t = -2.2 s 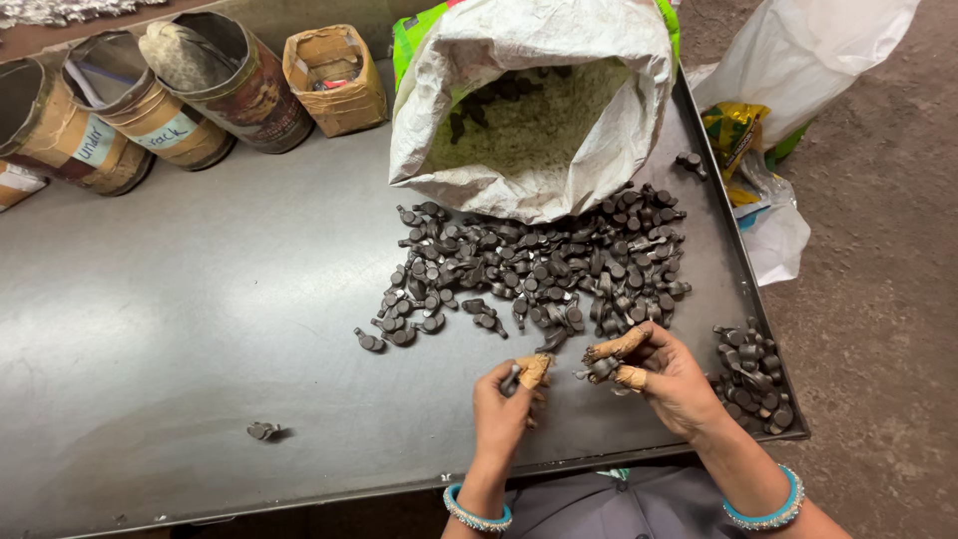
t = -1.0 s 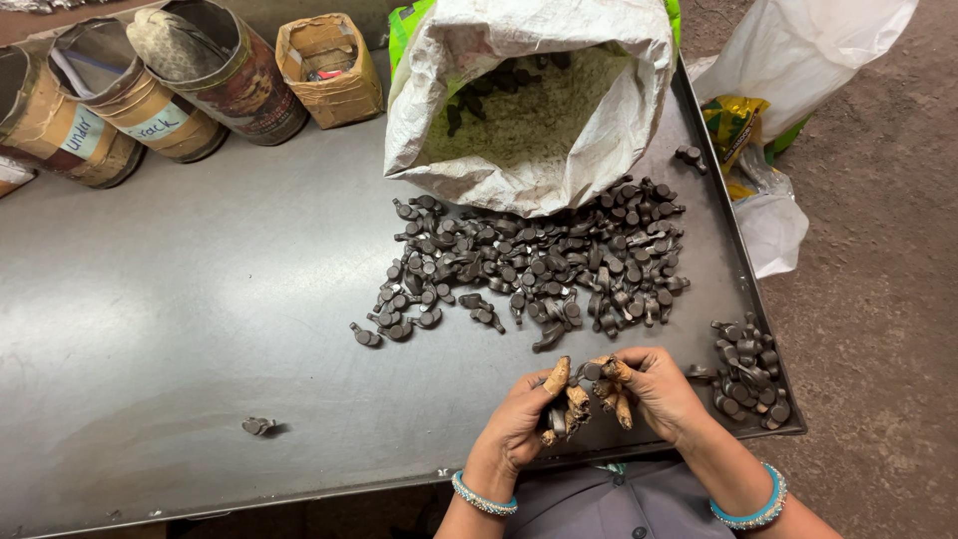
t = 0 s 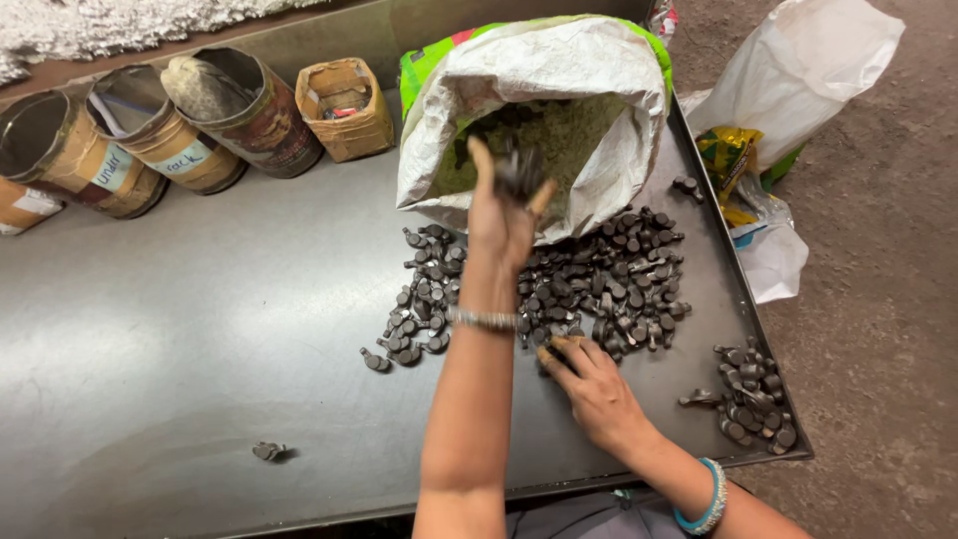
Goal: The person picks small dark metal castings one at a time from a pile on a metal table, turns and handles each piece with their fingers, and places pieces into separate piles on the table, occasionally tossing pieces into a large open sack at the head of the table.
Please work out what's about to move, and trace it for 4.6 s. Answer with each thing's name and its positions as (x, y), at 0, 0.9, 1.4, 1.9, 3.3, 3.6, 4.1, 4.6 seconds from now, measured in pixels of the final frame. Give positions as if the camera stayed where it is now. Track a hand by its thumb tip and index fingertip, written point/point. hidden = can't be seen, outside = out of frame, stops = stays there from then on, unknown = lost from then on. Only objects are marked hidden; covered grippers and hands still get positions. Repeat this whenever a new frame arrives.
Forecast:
small dark metal casting: (269, 451) (269, 451) (269, 451) (269, 451) (269, 451) (269, 451) (269, 448) (460, 395)
small dark metal casting: (551, 359) (581, 395) (586, 391) (593, 398) (763, 341) hidden hidden hidden
cluster of dark metal castings: (401, 343) (401, 343) (401, 343) (401, 343) (445, 358) (515, 373) (528, 375) (528, 375)
few dark metal castings: hidden hidden hidden hidden hidden (558, 331) (594, 395) (608, 389)
left hand: (467, 148)/(520, 148) (564, 406)/(562, 379) (566, 399)/(560, 387) (571, 396)/(565, 393) (466, 394)/(426, 340) (535, 401)/(491, 353) (324, 424)/(236, 434) (486, 405)/(446, 367)
right hand: (579, 386)/(546, 352) (599, 400)/(598, 369) (611, 388)/(606, 371) (617, 376)/(603, 382) (731, 354)/(753, 332) (565, 353)/(557, 327) (607, 418)/(592, 389) (627, 395)/(626, 365)

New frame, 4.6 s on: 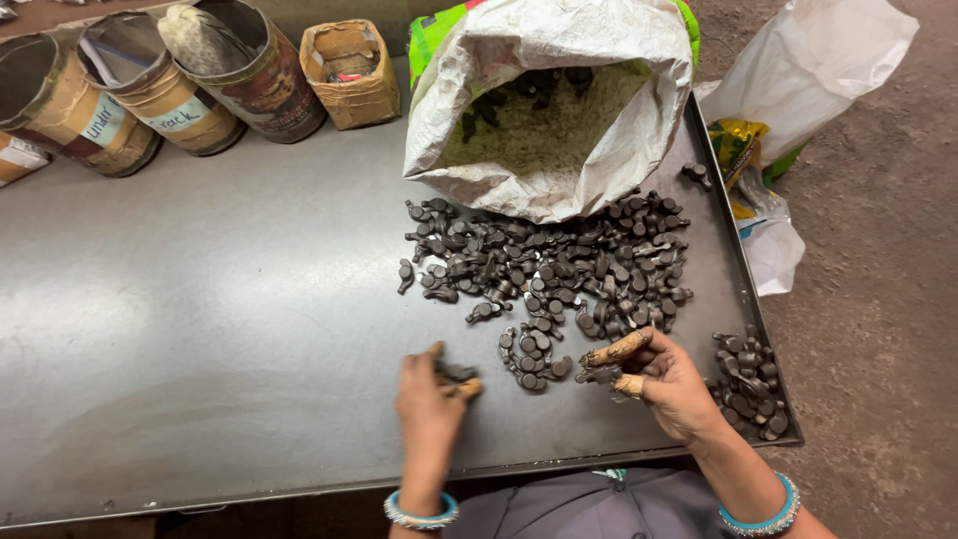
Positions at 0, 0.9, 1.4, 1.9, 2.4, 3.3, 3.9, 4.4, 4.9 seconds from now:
small dark metal casting: (455, 373) (589, 377) (599, 379) hidden hidden hidden hidden hidden hidden
few dark metal castings: (602, 374) (612, 400) (620, 409) hidden hidden hidden hidden hidden hidden
handful of dark metal castings: hidden hidden hidden (522, 435) (459, 415) (506, 406) (535, 424) hidden hidden
bunch of dark metal castings: hidden hidden hidden hidden (589, 382) (622, 379) (588, 339) (594, 379) (614, 370)
left hand: (479, 385)/(441, 346) (578, 393)/(566, 375) (592, 393)/(576, 374) (501, 372)/(532, 393) (492, 409)/(464, 399) (486, 391)/(497, 387) (565, 410)/(563, 398) (539, 402)/(492, 346) (556, 388)/(518, 339)
right hand: (620, 380)/(621, 351) (614, 373)/(597, 371) (621, 373)/(606, 384) (576, 405)/(574, 370) (582, 395)/(587, 365) (638, 375)/(608, 358) (587, 349)/(577, 311) (598, 396)/(597, 362) (631, 356)/(605, 350)

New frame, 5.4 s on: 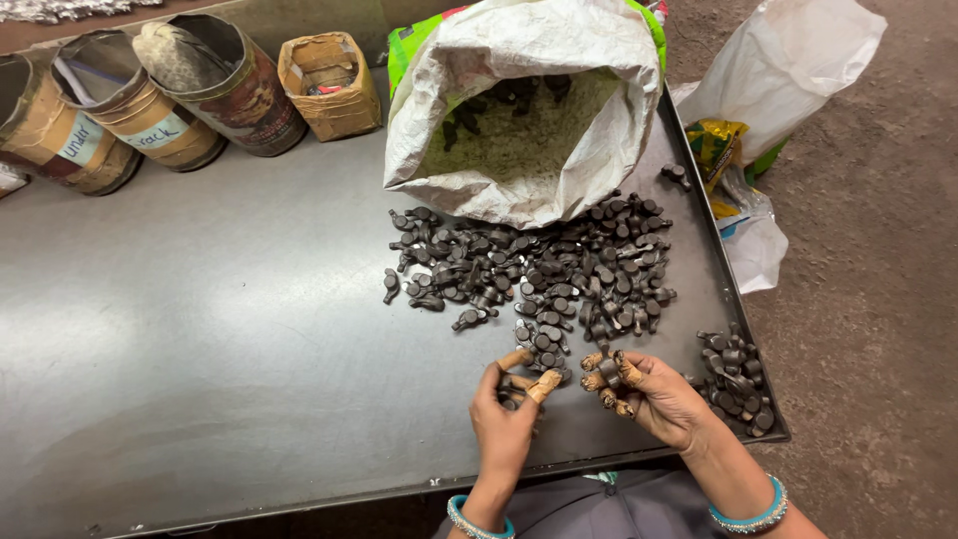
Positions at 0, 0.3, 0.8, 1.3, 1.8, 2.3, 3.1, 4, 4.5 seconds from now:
handful of dark metal castings: hidden (557, 425) (539, 424) (548, 423) (490, 408) (514, 399) (519, 401) (505, 400) (522, 401)
bunch of dark metal castings: (611, 377) (587, 391) (588, 385) (606, 395) hidden hidden hidden hidden hidden
bunch of dark metal castings: hidden hidden hidden hidden (594, 378) (597, 377) (634, 376) (570, 385) (605, 383)
left hand: (546, 383)/(527, 359) (547, 384)/(560, 391) (530, 378)/(545, 384) (534, 387)/(556, 390) (482, 376)/(492, 364) (509, 374)/(517, 365) (516, 380)/(523, 368) (504, 375)/(509, 363) (522, 380)/(530, 367)
right hand: (621, 360)/(591, 362) (603, 385)/(587, 373) (608, 390)/(596, 367) (597, 413)/(578, 396) (600, 390)/(586, 366) (602, 372)/(599, 352) (652, 373)/(624, 356) (560, 406)/(567, 368) (621, 373)/(598, 365)

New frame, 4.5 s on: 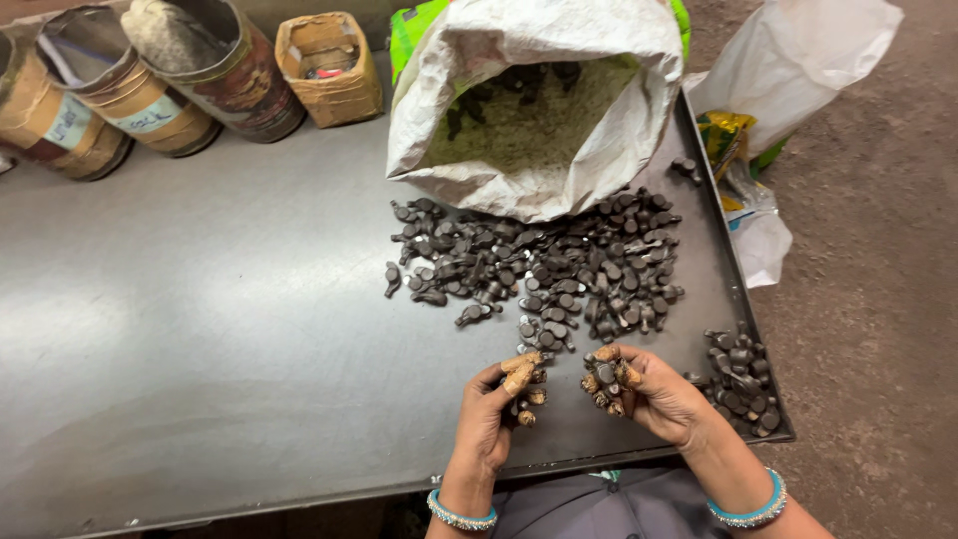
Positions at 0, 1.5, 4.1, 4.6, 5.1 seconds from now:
handful of dark metal castings: (522, 395) (495, 156) hidden hidden hidden
bunch of dark metal castings: (606, 379) (850, 397) hidden hidden hidden
cluster of dark metal castings: (434, 284) hidden (451, 280) (473, 295) (469, 318)
left hand: (523, 374)/(530, 361) (467, 149)/(472, 138) (475, 320)/(455, 252) (483, 324)/(467, 260) (454, 257)/(438, 231)
right hand: (623, 369)/(600, 360) (827, 409)/(841, 385) unknown

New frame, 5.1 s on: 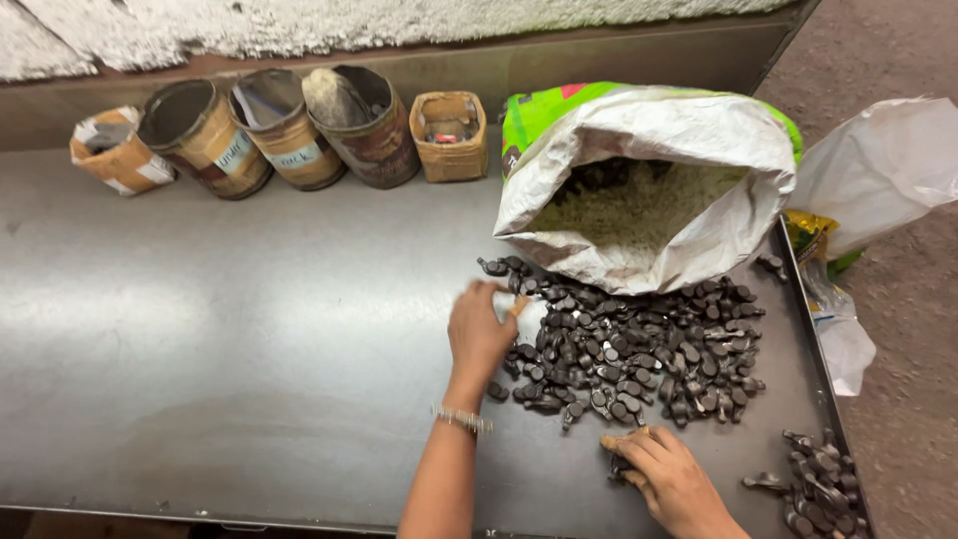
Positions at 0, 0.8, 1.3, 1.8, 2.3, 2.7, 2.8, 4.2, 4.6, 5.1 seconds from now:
bunch of dark metal castings: (620, 463) (645, 465) (906, 525) hidden hidden hidden hidden hidden hidden hidden
small dark metal casting: hidden hidden (545, 424) (570, 429) (608, 453) (618, 452) (621, 451) hidden hidden hidden
few dark metal castings: hidden hidden hidden hidden hidden hidden hidden (519, 426) (578, 446) (568, 479)
bunch of dark metal castings: hidden hidden hidden hidden hidden hidden hidden (598, 447) (649, 470) (632, 456)
left hand: (522, 313)/(510, 285) (534, 394)/(527, 369) (563, 443)/(539, 424) (551, 441)/(541, 424) (586, 463)/(575, 449) (594, 450)/(589, 447) (596, 450)/(591, 448) (540, 431)/(529, 399) (594, 460)/(583, 424) (550, 431)/(583, 447)
right hand: (630, 476)/(610, 444) (660, 466)/(654, 448) (864, 528)/(864, 488) (917, 505)/(945, 501) (632, 454)/(614, 426) (643, 443)/(631, 440) (645, 440)/(637, 444) (611, 458)/(603, 428) (660, 469)/(655, 449) (620, 460)/(612, 432)

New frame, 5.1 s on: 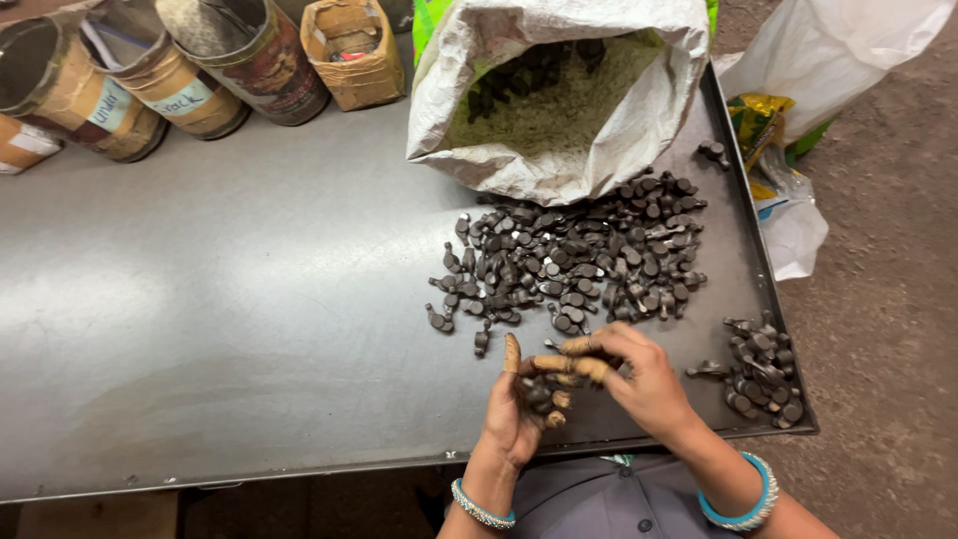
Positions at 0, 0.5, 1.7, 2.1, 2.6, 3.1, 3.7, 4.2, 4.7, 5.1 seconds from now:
few dark metal castings: (536, 394) (465, 358) hidden hidden hidden hidden hidden hidden hidden hidden
bunch of dark metal castings: (593, 364) (593, 352) (614, 378) (618, 383) (626, 383) (809, 385) (870, 366) hidden hidden hidden
cluster of dark metal castings: hidden hidden (453, 306) (453, 306) (453, 306) (423, 326) (435, 317) (476, 324) (515, 333) (515, 321)
few dark metal castings: hidden hidden hidden hidden hidden hidden hidden (564, 326) (587, 353) (591, 364)
left hand: (515, 352)/(547, 363) (480, 355)/(471, 329) (565, 372)/(570, 368) (573, 375)/(581, 378) (569, 377)/(575, 374) (451, 332)/(410, 289) (457, 323)/(428, 280) (481, 355)/(449, 301) (517, 361)/(492, 332) (548, 359)/(545, 337)
right hand: (581, 369)/(573, 344) (588, 365)/(586, 334) (620, 380)/(616, 364) (630, 382)/(626, 362) (641, 388)/(633, 364) (790, 390)/(794, 367) (840, 356)/(852, 349) (559, 355)/(554, 319) (587, 379)/(587, 348) (600, 371)/(599, 352)

